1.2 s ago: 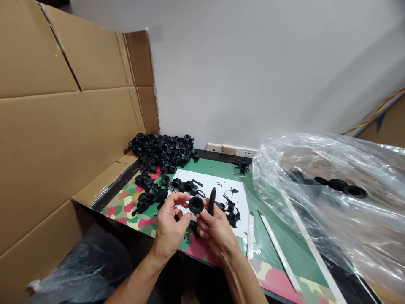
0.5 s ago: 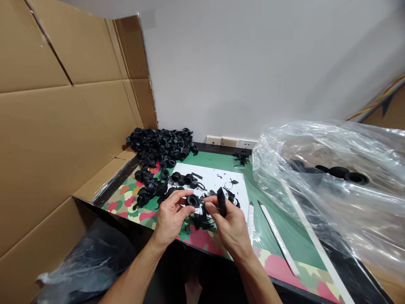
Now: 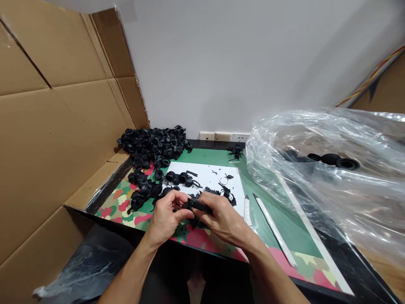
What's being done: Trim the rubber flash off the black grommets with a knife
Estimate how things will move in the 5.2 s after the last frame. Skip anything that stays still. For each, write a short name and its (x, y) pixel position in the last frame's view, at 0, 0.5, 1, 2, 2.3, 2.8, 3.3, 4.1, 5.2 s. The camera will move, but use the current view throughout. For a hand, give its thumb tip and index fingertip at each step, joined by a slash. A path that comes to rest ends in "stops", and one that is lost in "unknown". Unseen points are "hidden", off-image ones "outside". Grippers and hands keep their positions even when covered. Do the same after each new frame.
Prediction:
black rubber grommet: (189, 204) (186, 201) (186, 201) (190, 201) (184, 197) (184, 198) (184, 198) (180, 200) hidden
black-handled trimming knife: (202, 206) (229, 188) (229, 198) (189, 211) (225, 192) (229, 193) (222, 194) (216, 197) (258, 189)
left hand: (195, 212)/(187, 202) (189, 209)/(180, 201) (188, 209)/(179, 199) (191, 207)/(183, 199) (185, 202)/(178, 194) (185, 201)/(179, 194) (185, 202)/(178, 195) (182, 207)/(176, 186) (177, 183)/(176, 180)
right hand: (197, 209)/(203, 218) (221, 193)/(222, 197) (215, 202)/(217, 209) (199, 210)/(195, 207) (217, 193)/(218, 201) (215, 197)/(216, 201) (209, 196)/(211, 204) (201, 197)/(200, 199) (235, 185)/(228, 191)

